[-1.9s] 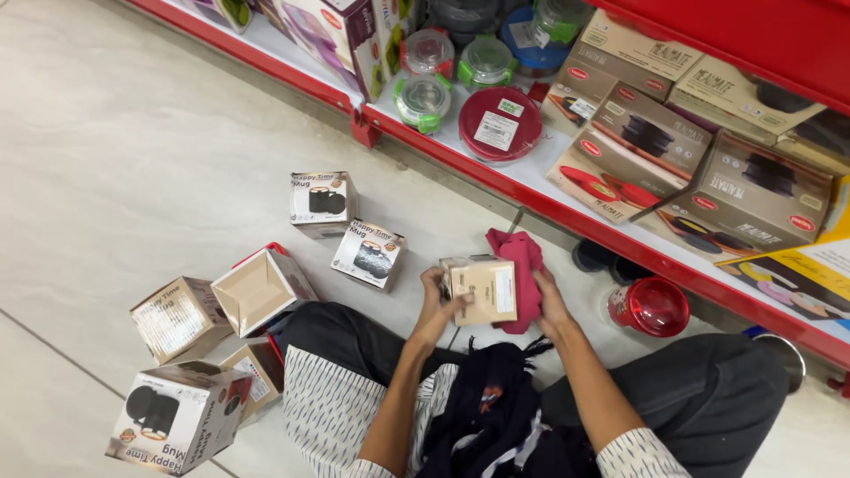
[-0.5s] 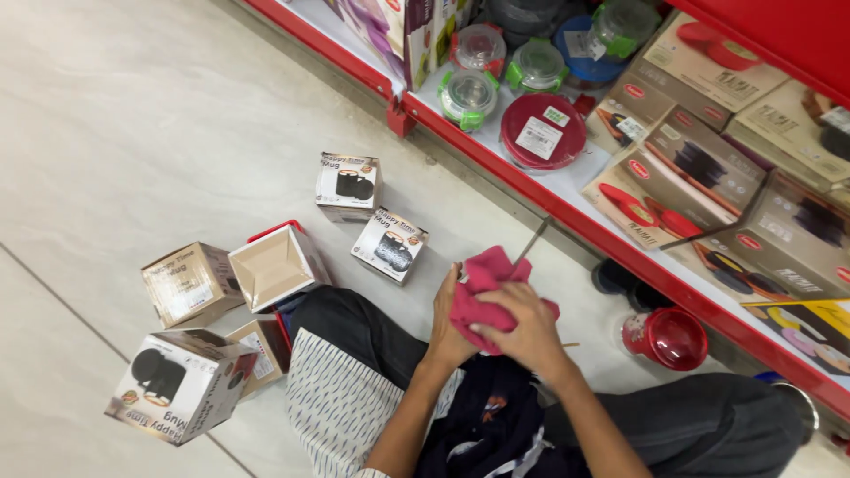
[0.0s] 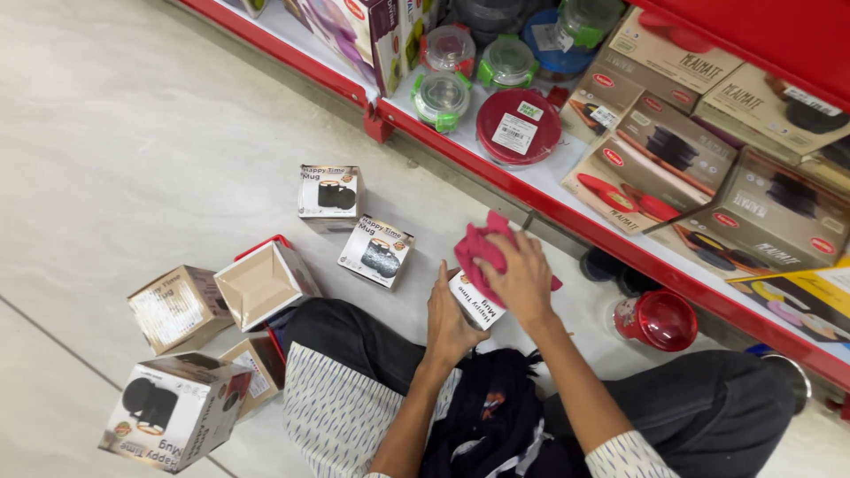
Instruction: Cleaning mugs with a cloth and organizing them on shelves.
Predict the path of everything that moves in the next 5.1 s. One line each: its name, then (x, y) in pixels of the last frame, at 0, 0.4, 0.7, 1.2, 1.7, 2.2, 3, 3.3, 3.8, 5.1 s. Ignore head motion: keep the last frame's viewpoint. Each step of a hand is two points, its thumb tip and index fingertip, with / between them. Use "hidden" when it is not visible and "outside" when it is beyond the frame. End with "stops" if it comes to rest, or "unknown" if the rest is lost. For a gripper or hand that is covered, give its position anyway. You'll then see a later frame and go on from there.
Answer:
pink cloth: (483, 252) (547, 294) (554, 277) (535, 282) (527, 255) (487, 294) (577, 295) stops
Happy Time Mug box: (477, 299) (486, 290) (479, 279) (482, 298) (492, 299) (457, 284) (475, 284) (515, 307) (749, 326) outside
left hand: (491, 332)/(442, 262) (488, 331)/(455, 268) (478, 319)/(438, 264) (497, 342)/(458, 272) (500, 336)/(459, 274) (504, 335)/(457, 278) (486, 301)/(422, 265) (504, 323)/(472, 268) (715, 403)/(721, 255) outside
right hand: (478, 261)/(490, 237) (535, 304)/(547, 284) (552, 282)/(571, 272) (522, 292)/(536, 271) (514, 263)/(530, 246) (472, 320)/(484, 291) (488, 342)/(525, 279) (520, 348)/(557, 285) (679, 389)/(719, 336) outside

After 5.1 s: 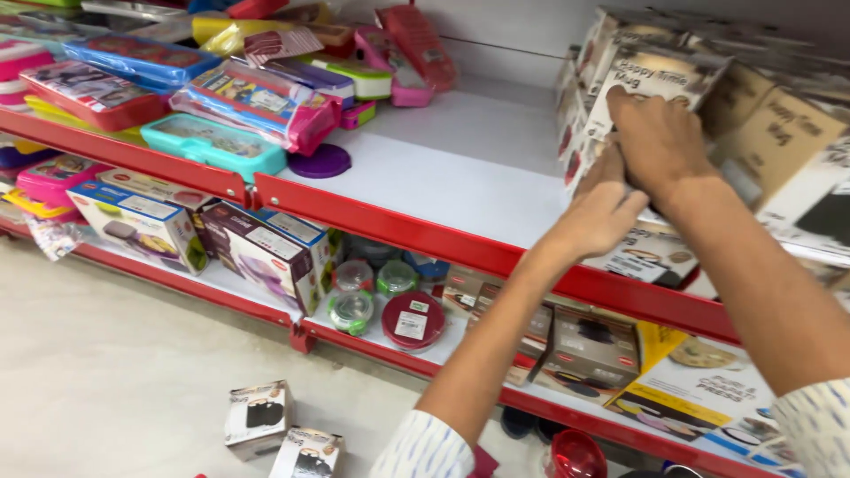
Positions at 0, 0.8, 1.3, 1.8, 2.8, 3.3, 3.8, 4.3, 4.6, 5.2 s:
Happy Time Mug box: (651, 113) (637, 124) (636, 118) (624, 116) (621, 78) (621, 96) (632, 84) (640, 76) (630, 73) (587, 129)
left hand: (646, 194)/(622, 139) (650, 197)/(610, 145) (648, 196)/(607, 143) (646, 193)/(609, 145) (644, 201)/(620, 156) (629, 202)/(614, 163) (627, 204)/(613, 163) (628, 206)/(613, 167) (627, 204)/(612, 164) (538, 290)/(539, 236)
right hand: (623, 129)/(624, 113) (672, 128)/(642, 74) (637, 123)/(620, 111) (635, 122)/(611, 94) (590, 91)/(633, 27) (641, 111)/(640, 39) (626, 118)/(620, 91) (624, 130)/(607, 116) (619, 144)/(602, 120) (556, 308)/(551, 255)

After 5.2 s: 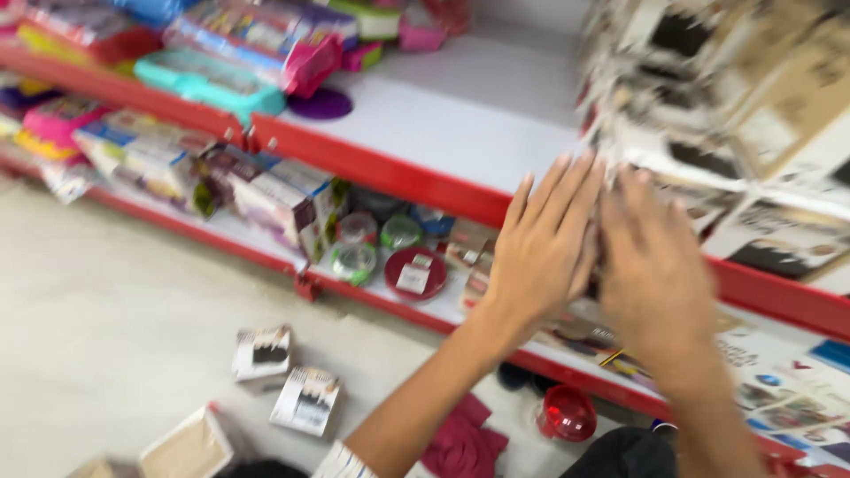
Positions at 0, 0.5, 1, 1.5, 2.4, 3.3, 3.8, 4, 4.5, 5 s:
pink cloth: (462, 441) (462, 441) (462, 441) (462, 441) (454, 421) (454, 415) (450, 409) (447, 395) (486, 379) (473, 435)
Happy Time Mug box: (307, 400) (307, 400) (348, 400) (425, 393) (432, 413) (435, 424) (415, 405) (417, 410) (445, 423) (428, 399)
Happy Time Mug box: (263, 356) (263, 356) (290, 359) (363, 383) (365, 371) stops
left hand: (587, 227)/(595, 166) (336, 421)/(293, 389) (328, 364)/(278, 343) (408, 413)/(362, 378) (451, 448)/(419, 375) (454, 448)/(422, 389) (438, 427)/(397, 396) (425, 423)/(401, 402) (409, 421)/(444, 414) (432, 429)/(426, 398)
right hand: (605, 246)/(607, 188) (349, 430)/(316, 388) (368, 431)/(334, 389) (443, 427)/(430, 363) (482, 456)/(454, 421) (459, 424)/(457, 388) (450, 423)/(462, 392) (444, 416)/(447, 383) (480, 373)/(470, 356) (483, 435)/(477, 400)

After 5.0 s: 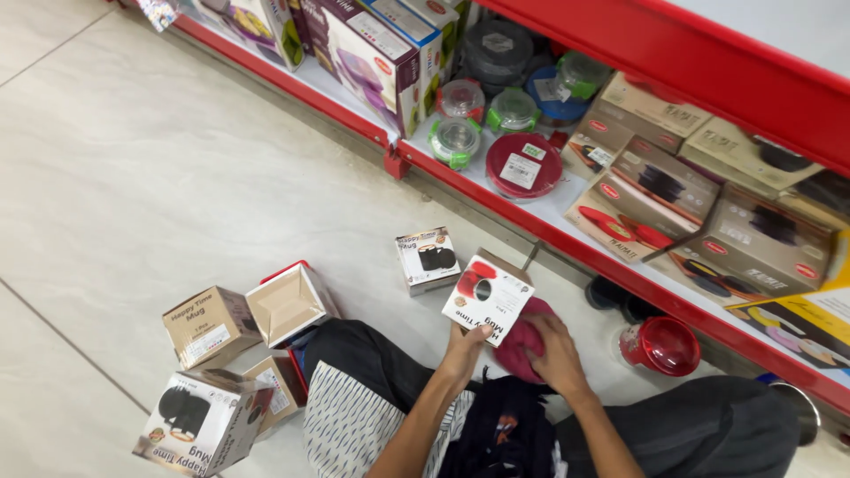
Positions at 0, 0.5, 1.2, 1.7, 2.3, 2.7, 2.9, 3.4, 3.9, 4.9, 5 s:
pink cloth: (523, 340) (565, 346) (565, 346) (565, 346) hidden hidden hidden hidden hidden hidden hidden
Happy Time Mug box: (487, 297) (581, 293) outside outside outside outside outside outside outside outside outside
left hand: (488, 325)/(482, 297) (550, 319)/(524, 246) outside outside outside outside outside outside outside outside outside
right hand: (534, 342)/(534, 309) (568, 345)/(625, 277) unknown

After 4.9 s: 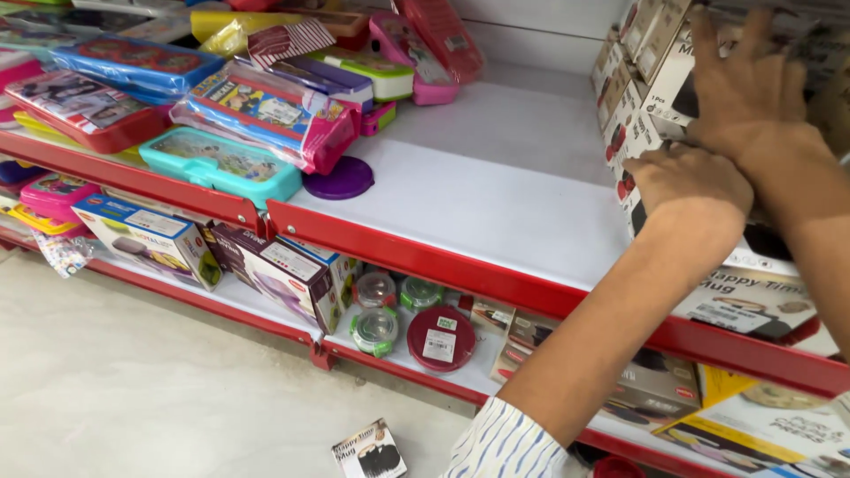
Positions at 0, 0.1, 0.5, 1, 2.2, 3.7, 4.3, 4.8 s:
Happy Time Mug box: (684, 73) (681, 68) (691, 58) (689, 58) (677, 53) (753, 42) stops
left hand: (716, 176)/(694, 163) (715, 167)/(688, 154) (703, 166)/(677, 150) (691, 168)/(671, 151) (702, 165)/(685, 159) (676, 182)/(657, 150) (761, 159)/(816, 71) (729, 271)/(756, 197)
right hand: (687, 129)/(703, 3) (678, 129)/(706, 9) (659, 118)/(659, 39) (654, 122)/(668, 40) (699, 47)/outside outside (844, 184)/outside (767, 275)/(792, 217)

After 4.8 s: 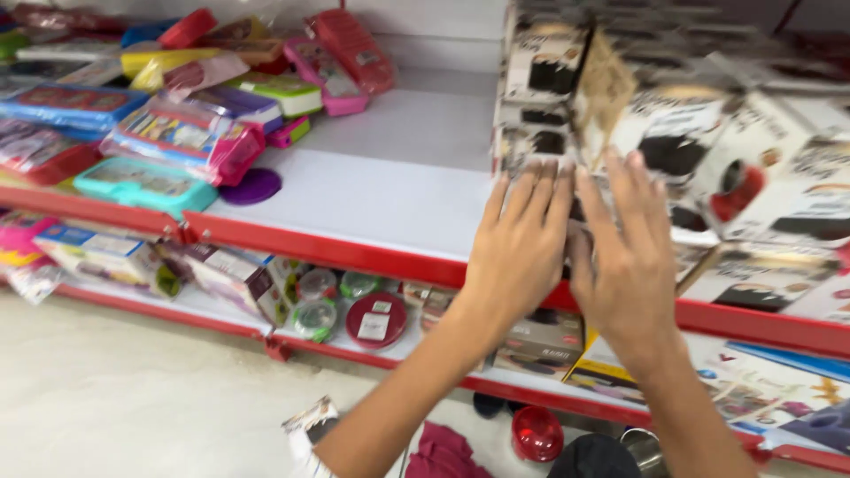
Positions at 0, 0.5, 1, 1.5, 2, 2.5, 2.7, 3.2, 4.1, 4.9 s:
pink cloth: (445, 454) (445, 454) (435, 472) (382, 440) (378, 447) (401, 445) (423, 454) (398, 449) (432, 461) (445, 441)
Happy Time Mug box: (312, 428) (312, 428) (334, 404) (357, 450) (351, 471) (363, 474) (366, 474) (367, 477) outside (390, 458)
left hand: (555, 227)/(562, 166) (348, 427)/(330, 393) (367, 434)/(298, 393) (410, 467)/(368, 432) outside/(361, 450) outside/(351, 450) outside/(352, 450) (371, 470)/(359, 460) outside/(404, 465) (388, 477)/(410, 461)
right hand: (573, 226)/(580, 178) (349, 429)/(327, 394) outside/(428, 429) (382, 450)/(400, 403) (376, 472)/(375, 436) (406, 447)/(420, 412) (429, 451)/(437, 427) (409, 463)/(421, 428) (440, 440)/(434, 420) (444, 443)/(465, 416)

